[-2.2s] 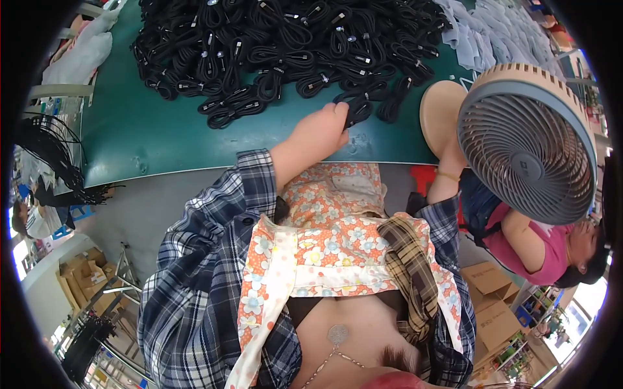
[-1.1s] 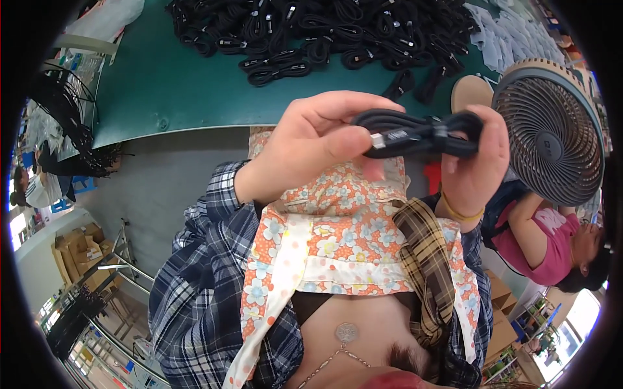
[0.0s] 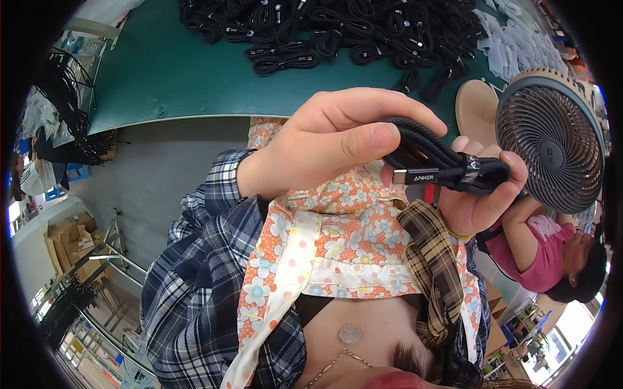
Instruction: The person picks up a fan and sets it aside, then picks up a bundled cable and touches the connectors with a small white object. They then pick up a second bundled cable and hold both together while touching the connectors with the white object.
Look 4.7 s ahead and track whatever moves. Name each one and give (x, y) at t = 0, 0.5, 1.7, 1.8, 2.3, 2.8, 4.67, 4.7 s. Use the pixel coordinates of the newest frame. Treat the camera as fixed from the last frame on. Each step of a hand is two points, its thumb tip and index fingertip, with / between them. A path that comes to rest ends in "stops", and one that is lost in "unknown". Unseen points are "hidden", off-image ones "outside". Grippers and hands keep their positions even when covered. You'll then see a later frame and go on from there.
bundled black cable: (446, 161) (453, 146) (448, 149) (447, 151) (414, 146) (408, 164) hidden hidden
bundled black cable: (285, 63) (285, 63) (285, 63) (285, 63) (285, 63) (285, 63) (285, 63) (298, 62)
left hand: (399, 135)/(430, 118) (418, 146)/(434, 110) (414, 150)/(424, 127) (412, 145)/(431, 130) (379, 169)/(401, 148) (378, 191)/(378, 151) (282, 92)/(282, 73) (290, 81)/(291, 58)
right hand: (519, 199)/(508, 154) (519, 186)/(510, 148) (513, 153)/(489, 130) (513, 153)/(489, 128) (463, 168)/(467, 121) (449, 206)/(474, 135) (397, 64)/(416, 41) (391, 73)/(408, 48)

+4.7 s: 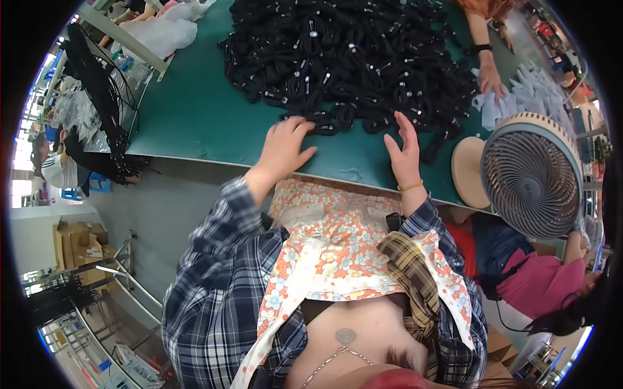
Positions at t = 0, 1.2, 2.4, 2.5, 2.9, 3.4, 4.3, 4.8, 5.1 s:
bundled black cable: (310, 118) (387, 149) (377, 172) (377, 173) (375, 173) (389, 172) (387, 164) hidden hidden
bundled black cable: (316, 128) (353, 166) (365, 168) (367, 169) (372, 171) (371, 175) (326, 150) (345, 150) (361, 154)
left hand: (309, 143)/(311, 124) (367, 147)/(371, 117) (348, 154)/(365, 152) (349, 155)/(367, 151) (346, 156)/(358, 144) (338, 152)/(359, 164) (303, 147)/(312, 130) (327, 149)/(329, 142) (339, 155)/(341, 143)
right hand: (388, 136)/(402, 113) (400, 193)/(413, 162) (384, 206)/(400, 204) (386, 205)/(397, 206) (400, 198)/(410, 191) (432, 178)/(428, 164) (414, 143)/(409, 141) (370, 155)/(373, 137) (365, 174)/(374, 153)

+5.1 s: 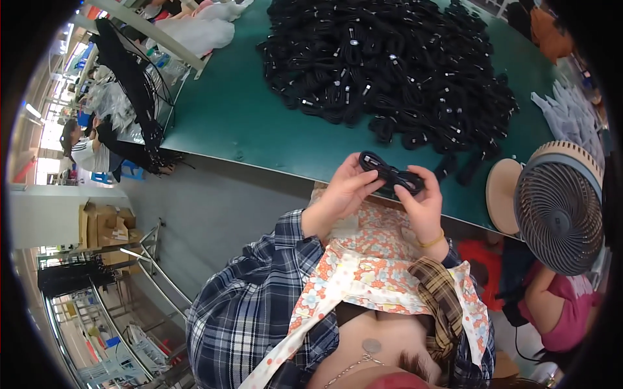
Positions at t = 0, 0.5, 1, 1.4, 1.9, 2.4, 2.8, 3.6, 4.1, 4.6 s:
bundled black cable: (391, 174) (416, 204) (413, 215) (405, 209) (413, 208) (405, 197) (393, 196) (411, 221) (410, 221) (407, 212)
left hand: (370, 168)/(373, 156) (392, 221)/(398, 167) (395, 228)/(397, 170) (374, 184)/(387, 181) (388, 185)/(395, 173) (394, 204)/(396, 178) (380, 196)/(379, 184) (418, 200)/(418, 208) (416, 189)/(438, 200) (415, 183)/(430, 185)
right hand: (395, 189)/(405, 168) (429, 238)/(457, 197) (427, 259)/(459, 210) (425, 248)/(452, 202) (428, 244)/(455, 202) (410, 211)/(428, 192) (403, 210)/(406, 196) (455, 196)/(439, 207) (465, 190)/(433, 194) (457, 190)/(428, 191)

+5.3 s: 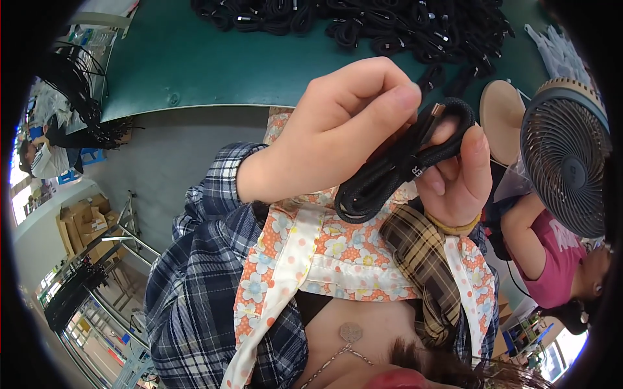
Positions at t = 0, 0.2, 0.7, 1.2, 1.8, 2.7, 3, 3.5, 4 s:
bundled black cable: (405, 160) (372, 140) (423, 20) hidden hidden hidden hidden hidden hidden
pair of bundled black cables: hidden hidden hidden hidden hidden (279, 40) (378, 101) (414, 136) (431, 145)
left hand: (412, 107)/(415, 110) (378, 145)/(380, 121) (302, 100)/(300, 86) (332, 43)/(313, 12) (301, 36)/(304, 6) (282, 37)/(291, 19) (360, 123)/(404, 113) (390, 181)/(436, 158) (409, 203)/(458, 171)
right hand: (483, 124)/(444, 134) (414, 116)/(393, 122) (436, 28)/(417, 19) (396, 86)/(403, 67) (391, 85)/(399, 70) (400, 86)/(405, 72) (431, 80)/(419, 44) (504, 128)/(448, 58) (524, 141)/(469, 70)

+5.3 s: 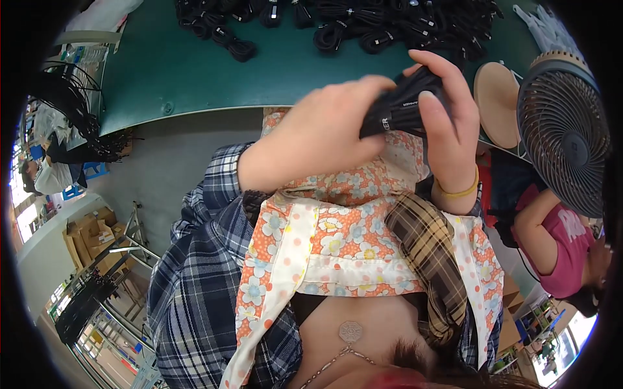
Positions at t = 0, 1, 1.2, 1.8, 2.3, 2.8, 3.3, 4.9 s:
pair of bundled black cables: (401, 105) (408, 133) (412, 132) (413, 118) (415, 132) (425, 163) (403, 173) hidden
left hand: (368, 134)/(390, 78) (373, 168)/(385, 68) (386, 174)/(397, 78) (397, 165)/(399, 61) (392, 167)/(347, 83) (400, 178)/(344, 144) (396, 187)/(311, 135) (255, 126)/(256, 114)
right hand: (413, 103)/(422, 55) (459, 244)/(502, 107) (494, 196)/(489, 84) (493, 151)/(484, 86) (464, 168)/(492, 197) (454, 215)/(482, 216) (430, 187)/(474, 186) (429, 87)/(435, 58)

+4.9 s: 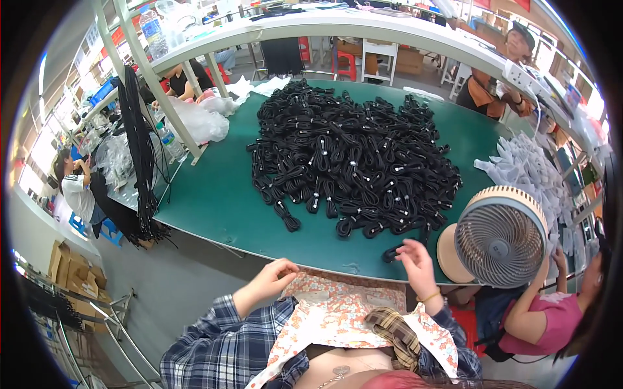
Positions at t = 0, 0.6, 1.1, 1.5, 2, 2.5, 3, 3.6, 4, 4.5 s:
small flat grey-white object: hidden hidden hidden hidden hidden (370, 118) (395, 264) (411, 265) (412, 263) (406, 264)
bundled black cable: hidden hidden hidden hidden hidden hidden hidden hidden (257, 187) (277, 199)
left hand: (294, 273)/(296, 266) outside unknown
right hand: (399, 252)/(404, 234) outside unknown

